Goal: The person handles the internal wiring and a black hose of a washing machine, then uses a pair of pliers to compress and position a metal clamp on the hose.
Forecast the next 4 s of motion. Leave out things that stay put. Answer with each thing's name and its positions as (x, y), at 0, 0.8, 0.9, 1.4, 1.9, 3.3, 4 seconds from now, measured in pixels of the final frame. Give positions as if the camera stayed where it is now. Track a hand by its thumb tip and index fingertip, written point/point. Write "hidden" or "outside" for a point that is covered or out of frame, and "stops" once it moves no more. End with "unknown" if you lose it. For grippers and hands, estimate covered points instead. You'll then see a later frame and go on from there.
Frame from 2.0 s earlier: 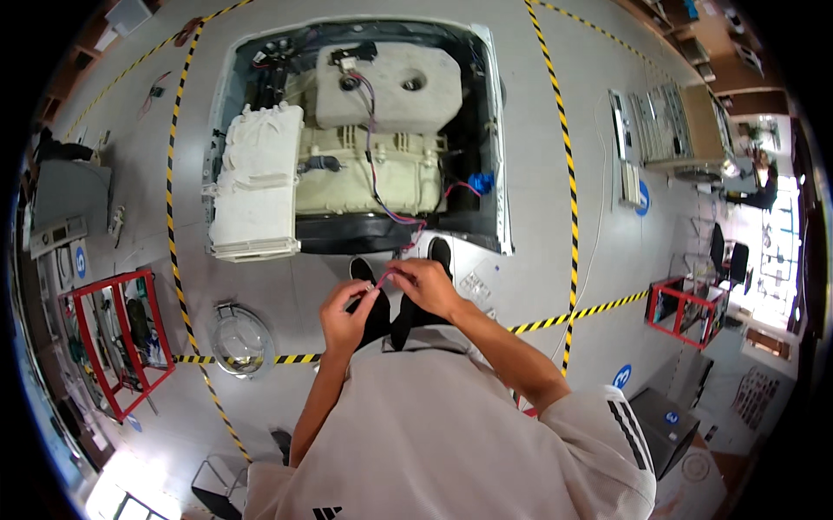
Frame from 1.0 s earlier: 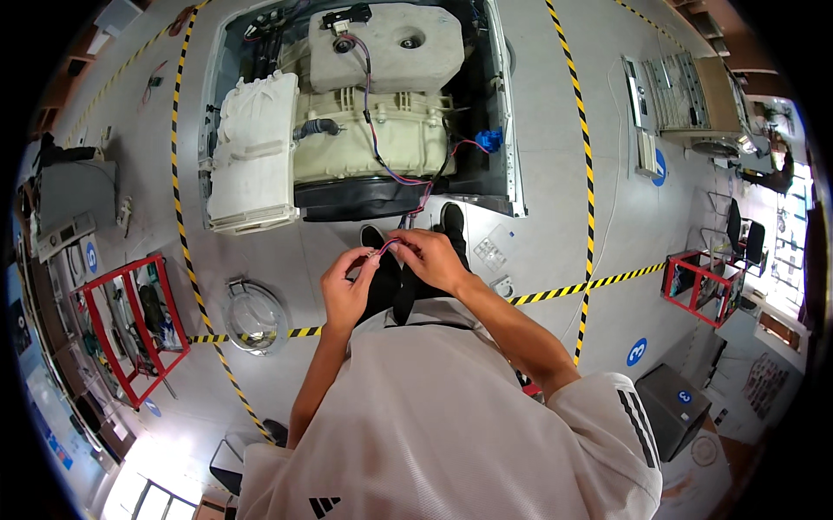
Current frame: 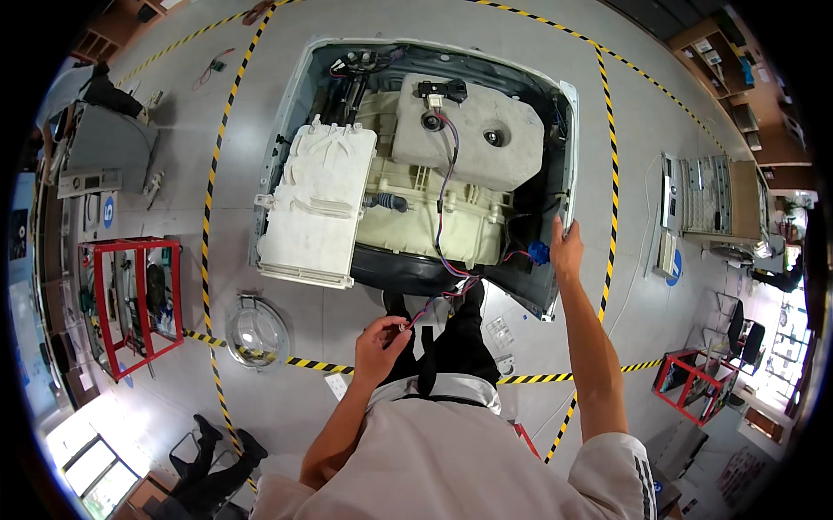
red and blue wiring harness with white connector: (449, 286) (444, 280) (445, 280) (449, 281) (445, 280) (460, 253) (448, 229)
left hand: (407, 335)/(404, 320) (403, 271)/(409, 261) (405, 266)/(411, 255) (405, 275)/(411, 258) (395, 285)/(401, 268) (472, 190)/(474, 173) (485, 155)/(493, 139)
right hand: (557, 218)/(567, 221) (572, 221)/(567, 231) (573, 221)/(568, 233) (574, 219)/(569, 234) (574, 220)/(572, 231) (562, 216)/(562, 223) (561, 216)/(559, 224)

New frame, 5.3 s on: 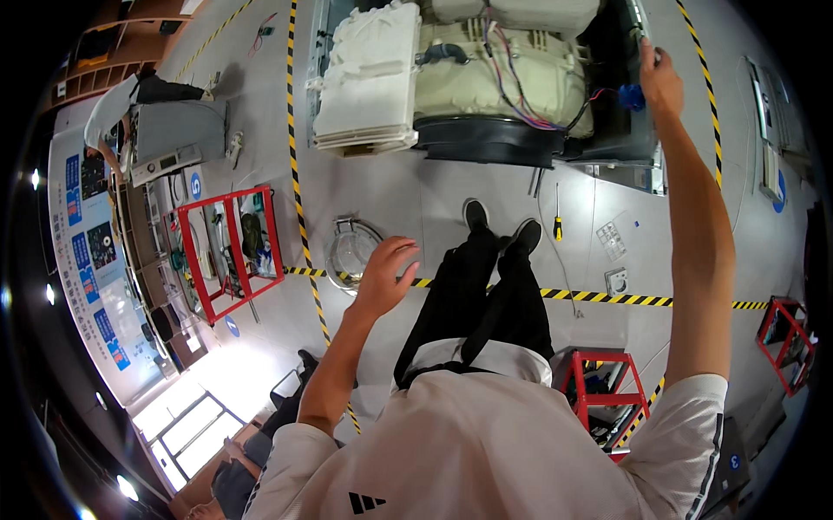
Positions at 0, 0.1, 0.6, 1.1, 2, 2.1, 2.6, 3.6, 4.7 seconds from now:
white plastic detergent dispenser housing: (368, 78) (368, 78) (368, 78) (374, 98) (354, 97) (355, 96) (347, 89) (348, 102) (354, 111)
black ribbed rubber hose: hidden hidden hidden hidden hidden hidden (370, 132) (372, 136) (377, 147)
left hand: (415, 265)/(416, 250) (413, 272)/(413, 257) (351, 207)/(338, 180) (365, 153)/(356, 110) (347, 146)/(345, 101) (349, 146)/(345, 100) (347, 145)/(337, 90) (351, 149)/(339, 97) (360, 147)/(349, 102)
right hand: (644, 41)/(658, 49) (645, 42)/(661, 41) (477, 132)/(479, 121) (422, 164)/(423, 156) (365, 151)/(376, 127) (364, 147)/(373, 123) (365, 143)/(373, 125) (369, 154)/(373, 123) (377, 162)/(375, 140)

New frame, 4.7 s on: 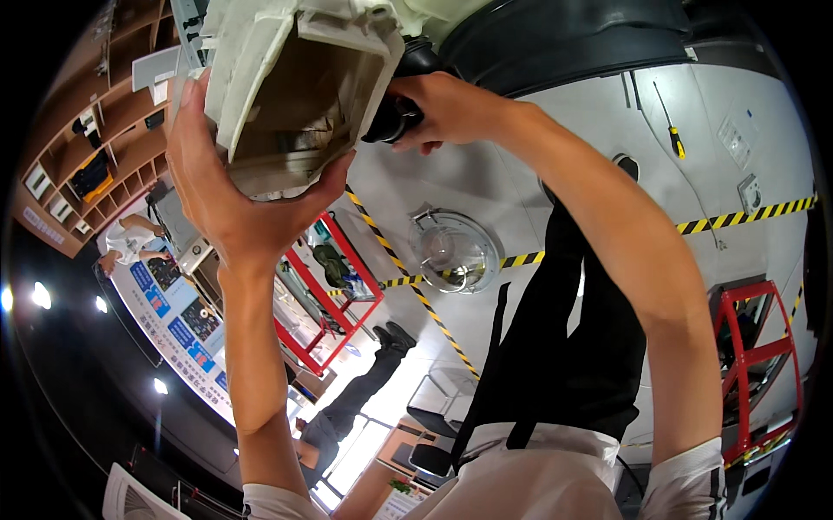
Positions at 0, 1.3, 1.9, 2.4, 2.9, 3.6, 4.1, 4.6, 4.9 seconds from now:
white plastic detergent dispenser housing: (299, 84) (281, 102) (323, 133) (340, 78) (336, 90) (341, 108) (345, 111) (350, 112) (350, 94)
black ribbed rubber hose: (393, 120) (389, 123) (392, 115) (384, 116) (390, 111) (390, 93) (389, 98) (389, 100) (396, 108)
metal wire hose clamp: (407, 117) (401, 119) (392, 113) (386, 108) (396, 108) (393, 91) (393, 94) (393, 95) (399, 101)
left hand: (337, 142)/(197, 81) (338, 147)/(181, 127) (333, 137)/(198, 173) (343, 112)/(195, 152) (373, 108)/(199, 152) (386, 119)/(212, 166) (387, 123)/(203, 170) (375, 125)/(217, 178) (375, 111)/(212, 164)
right hand: (405, 144)/(383, 110) (396, 156)/(383, 109) (397, 142)/(380, 117) (383, 135)/(377, 109) (392, 121)/(402, 110) (389, 114)/(388, 92) (386, 119)/(371, 83) (387, 119)/(369, 86) (395, 115)/(389, 100)

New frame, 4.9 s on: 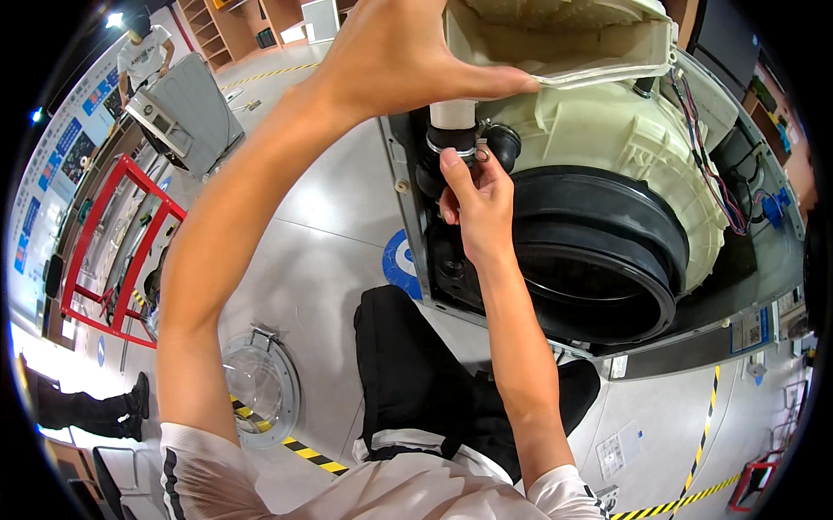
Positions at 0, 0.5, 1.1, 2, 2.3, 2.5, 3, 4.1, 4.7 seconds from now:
black ribbed rubber hose: (448, 155) (452, 162) (448, 161) (471, 160) (475, 166) (468, 162) (452, 160) (463, 152) (460, 145)
metal wire hose clamp: (457, 152) (465, 155) (459, 157) (486, 151) (495, 150) (488, 147) (470, 156) (484, 146) (475, 136)
left hand: (517, 79)/outside (464, 38)/outside (437, 53)/(424, 42) (450, 60)/(447, 39) (474, 106)/(470, 78) (475, 112)/(480, 90) (422, 60)/(474, 80) (464, 55)/(477, 89) (455, 70)/(467, 105)
right hand: (447, 151)/(446, 148) (462, 155)/(461, 163) (444, 163)/(448, 159) (492, 149)/(484, 162) (511, 148)/(486, 163) (491, 145)/(482, 163) (452, 149)/(454, 153) (458, 137)/(455, 139) (440, 139)/(461, 124)

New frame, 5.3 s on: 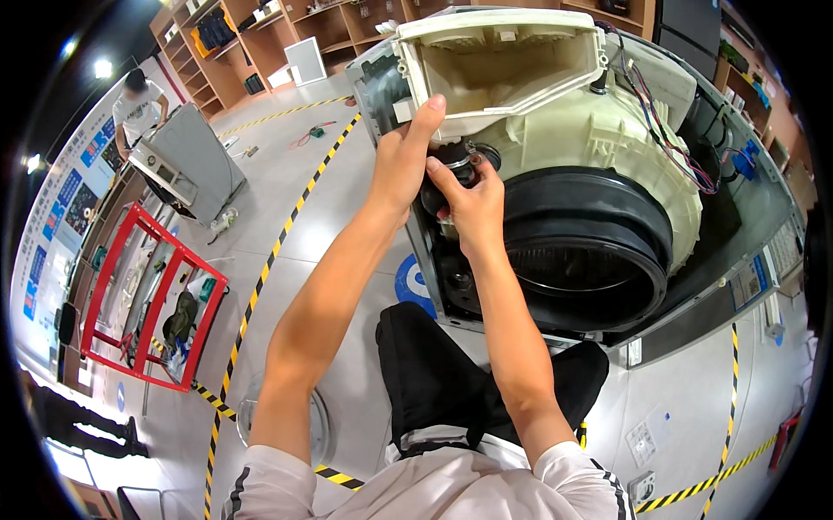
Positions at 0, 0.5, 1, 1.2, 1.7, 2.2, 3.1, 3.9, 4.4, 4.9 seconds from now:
black ribbed rubber hose: (450, 166) (451, 164) (450, 160) (444, 163) (452, 157) (451, 159) (437, 159) (371, 132) hidden hidden
left hand: (433, 102)/(449, 129) (439, 103)/(451, 133) (448, 96)/(454, 134) (430, 87)/(446, 120) (444, 96)/(449, 128) (436, 95)/(442, 127) (426, 96)/(435, 124) (334, 85)/(340, 86) unknown
right hand: (430, 162)/(443, 155) (434, 156)/(439, 161) (434, 160)/(444, 152) (426, 173)/(475, 144) (427, 153)/(466, 138) (419, 156)/(460, 138) (415, 160)/(430, 148) (599, 431)/(599, 429) (547, 486)/(551, 488) outside

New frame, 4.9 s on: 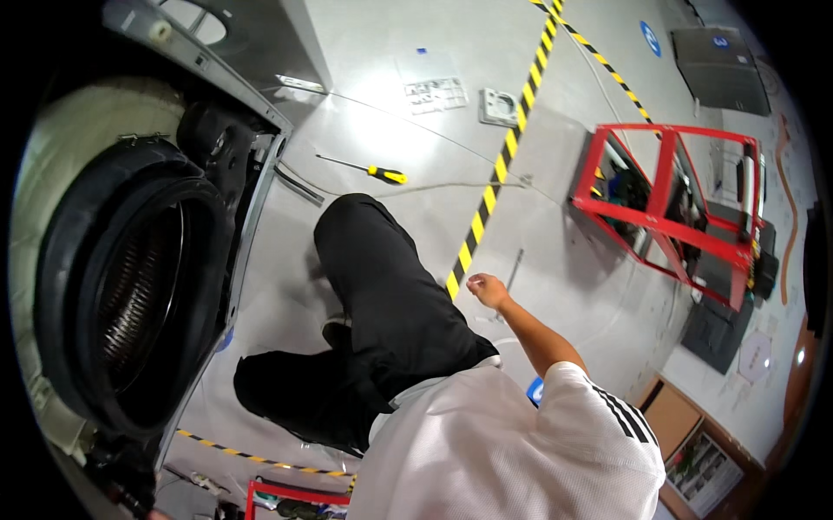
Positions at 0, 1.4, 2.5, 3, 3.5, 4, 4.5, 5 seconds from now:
pliers with yellow and black handles: hidden hidden (747, 257) (672, 516) outside outside outside (283, 507)
right hand: (468, 283)/(471, 281) (730, 255)/(721, 277) (744, 303)/(734, 291) (708, 462)/(716, 419) unknown

